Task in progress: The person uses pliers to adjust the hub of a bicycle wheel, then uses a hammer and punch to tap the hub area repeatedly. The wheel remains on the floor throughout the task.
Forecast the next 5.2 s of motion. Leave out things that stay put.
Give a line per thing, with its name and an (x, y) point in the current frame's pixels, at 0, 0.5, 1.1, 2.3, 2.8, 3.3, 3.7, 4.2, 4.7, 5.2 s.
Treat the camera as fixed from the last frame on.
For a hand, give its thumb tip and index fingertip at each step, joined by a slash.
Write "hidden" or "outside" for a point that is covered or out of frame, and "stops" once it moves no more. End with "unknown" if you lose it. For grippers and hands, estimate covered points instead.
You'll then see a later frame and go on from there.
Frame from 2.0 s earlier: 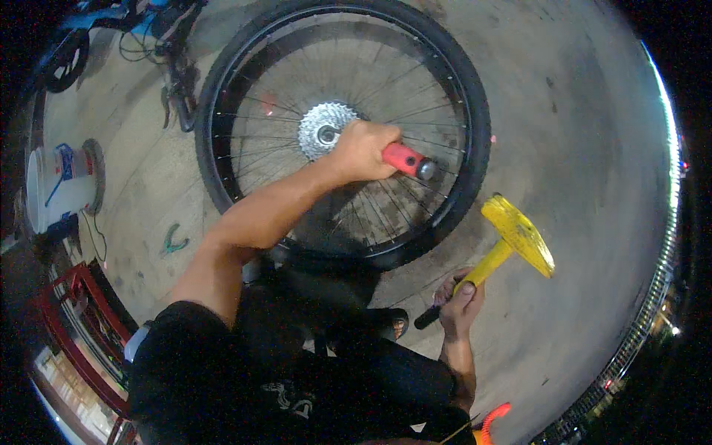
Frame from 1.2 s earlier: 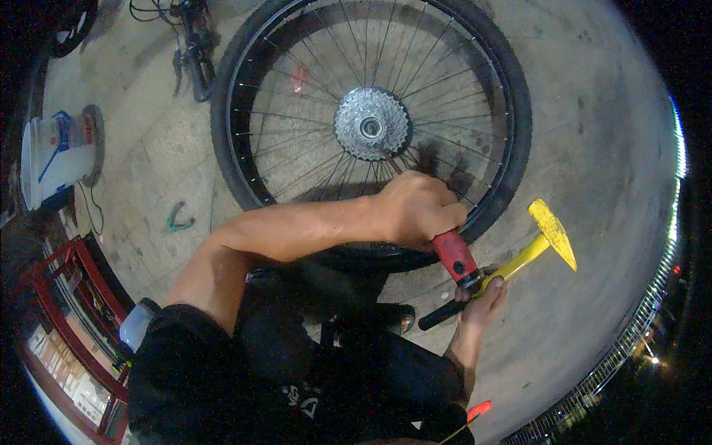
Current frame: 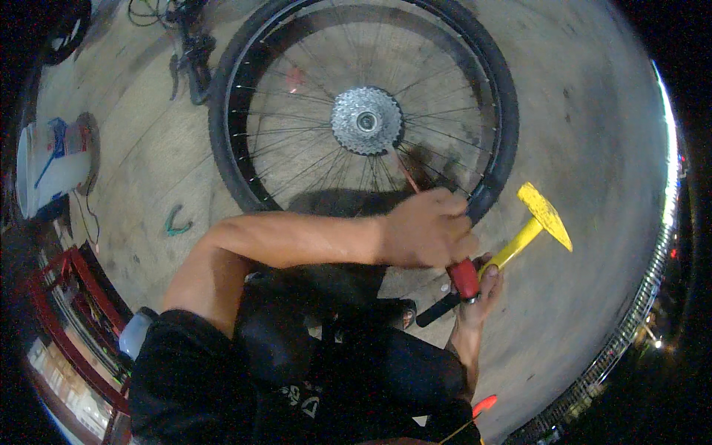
red-handled screwdriver: (444, 234) (418, 184) (410, 251) (396, 261) (407, 249) (406, 216) (328, 161) (289, 119) (287, 110) (287, 113)
yellow hammer: (515, 245) (508, 237) (481, 250) (464, 260) (465, 262) (466, 259) (460, 258) (460, 261) (460, 260) (533, 214)
left hand: (449, 249)/(450, 241) (430, 195)/(424, 181) (409, 267)/(413, 249) (394, 271)/(399, 257) (410, 254)/(414, 242) (405, 240)/(425, 215) (356, 161)/(344, 151) (310, 114)/(300, 105) (310, 107)/(301, 100) (311, 107)/(304, 97)
right hand: (489, 264)/(479, 254) (483, 256)/(472, 250) (467, 253)/(471, 253) (446, 263)/(460, 270) (445, 266)/(456, 268) (446, 265)/(457, 269) (444, 261)/(456, 265) (445, 261)/(457, 266) (446, 263)/(457, 266) (514, 224)/(518, 218)

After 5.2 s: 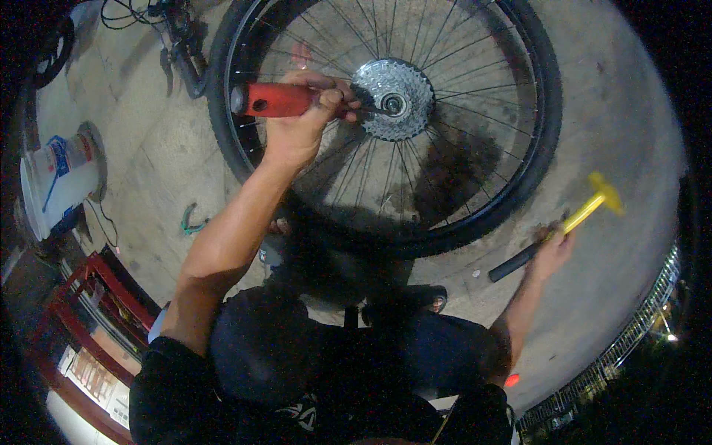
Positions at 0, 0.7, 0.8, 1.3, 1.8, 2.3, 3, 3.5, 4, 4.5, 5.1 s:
red-handled screwdriver: (304, 101) (341, 99) (340, 95) (347, 87) (344, 88) (367, 92) (347, 97) (323, 107) (325, 109) (320, 119) (322, 120)
yellow hammer: (577, 217) outside outside (139, 105) (67, 62) (138, 118) hidden hidden outside outside outside
left hand: (334, 92)/(323, 79) (372, 106)/(362, 89) (374, 102)/(363, 88) (373, 95)/(364, 77) (371, 92)/(365, 77) (378, 96)/(369, 79) (379, 100)/(372, 90) (345, 102)/(339, 72) (345, 104)/(339, 78) (342, 106)/(338, 105) (339, 109)/(339, 106)
right hand: (557, 226)/(561, 219) outside outside (250, 33)/(102, 108) (122, 45)/(69, 75) (117, 76)/(108, 47) unknown

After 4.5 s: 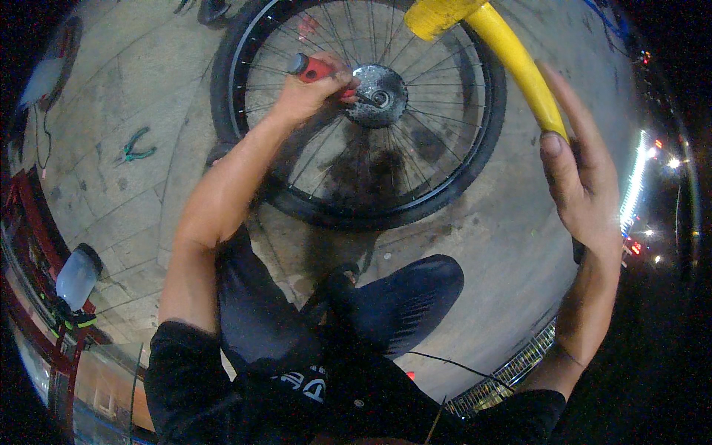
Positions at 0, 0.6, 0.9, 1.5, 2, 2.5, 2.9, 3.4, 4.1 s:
red-handled screwdriver: (327, 78) (326, 80) (331, 77) (324, 74) (326, 80) (326, 83) (333, 90) (329, 99) (325, 96)
yellow hammer: (523, 67) (502, 50) (505, 55) (524, 86) (525, 92) (523, 91) (529, 111) (525, 176) (503, 171)
left hand: (351, 75)/(345, 74) (344, 77)/(342, 75) (350, 71)/(346, 69) (339, 64)/(336, 63) (344, 77)/(339, 72) (347, 84)/(340, 78) (356, 95)/(349, 87) (351, 105)/(344, 95) (344, 94)/(335, 87)
right hand: (548, 137)/(545, 74) (541, 109)/(537, 46) (541, 125)/(537, 64) (550, 153)/(551, 93) (544, 162)/(552, 99) (544, 161)/(548, 99) (539, 171)/(549, 116) (523, 220)/(534, 186) (482, 208)/(499, 178)

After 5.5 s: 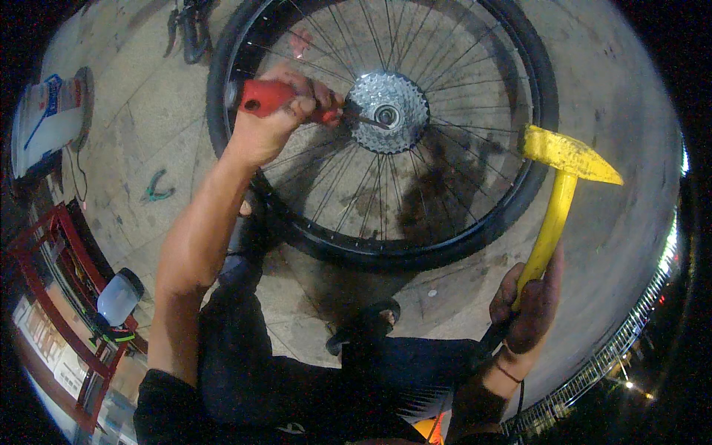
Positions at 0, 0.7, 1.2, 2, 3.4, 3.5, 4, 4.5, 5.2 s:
red-handled screwdriver: (298, 105) (302, 107) (312, 108) (303, 113) (363, 200) (369, 204) (385, 197) (379, 196) (403, 190)
yellow hammer: (553, 222) (577, 171) (598, 43) (564, 104) (491, 285) (487, 283) (482, 280) (433, 281) (449, 275)
left hand: (309, 103)/(303, 96) (325, 113)/(314, 104) (335, 120)/(330, 108) (329, 118)/(318, 108) (354, 227)/(383, 219) (351, 224)/(386, 214) (375, 215)/(400, 203) (371, 213)/(392, 209) (397, 211)/(420, 197)
right hand: (537, 272)/(548, 235) (545, 235)/(571, 178) (602, 141)/(593, 68) (547, 191)/(565, 116) (473, 321)/(492, 291) (467, 322)/(488, 290) (462, 314)/(480, 284) (420, 314)/(436, 286) (428, 306)/(444, 277)

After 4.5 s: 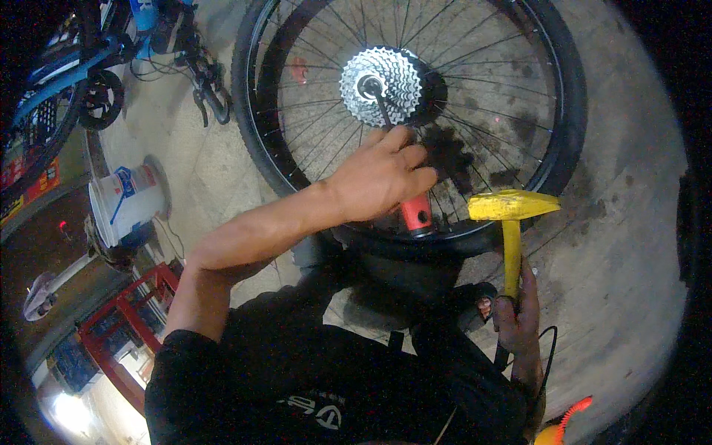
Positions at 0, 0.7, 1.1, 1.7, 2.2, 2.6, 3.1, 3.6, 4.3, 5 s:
red-handled screwdriver: (404, 170) (422, 153) (429, 146) (436, 145) (438, 138) (441, 133) (437, 139) (446, 136) (447, 142) (444, 142)
yellow hammer: (512, 254) (528, 241) (502, 261) (516, 279) (524, 277) (538, 274) (547, 267) (537, 268) (529, 281) (516, 255)
left hand: (405, 191)/(422, 178) (428, 179)/(441, 153) (437, 164)/(447, 146) (444, 164)/(456, 136) (451, 158)/(455, 132) (451, 152)/(455, 134) (448, 157)/(452, 138) (456, 157)/(456, 140) (452, 162)/(463, 141) (450, 162)/(462, 137)
right hand: (502, 297)/(518, 260) (508, 286)/(525, 246) (473, 280)/(488, 257) (483, 279)/(496, 259) (494, 281)/(505, 262) (501, 271)/(513, 248) (514, 272)/(526, 249) (502, 279)/(516, 253) (494, 277)/(498, 262) (498, 269)/(495, 264)

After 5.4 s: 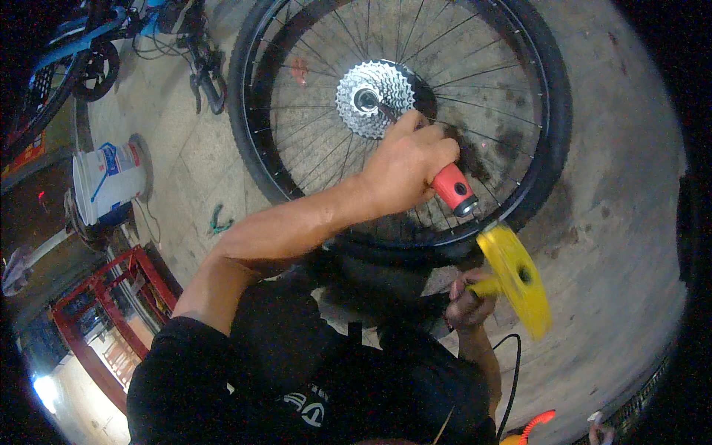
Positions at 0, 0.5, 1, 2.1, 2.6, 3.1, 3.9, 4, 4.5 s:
red-handled screwdriver: (429, 159) (426, 157) (432, 153) (431, 149) (427, 147) (424, 137) (429, 148) (427, 147) (424, 144)
yellow hammer: (495, 286) (494, 268) (522, 324) (510, 279) (528, 321) (517, 268) (514, 261) stops
left hand: (432, 180)/(447, 159) (434, 177)/(446, 157) (440, 168)/(448, 153) (441, 166)/(450, 147) (436, 160)/(442, 147) (435, 151)/(439, 136) (433, 178)/(445, 151) (430, 180)/(443, 151) (439, 170)/(447, 151)
right hand: (481, 281)/(478, 270) (465, 286)/(470, 279) (466, 293)/(472, 286) (476, 286)/(479, 274) (473, 294)/(475, 286) (484, 273)/(484, 268) stops

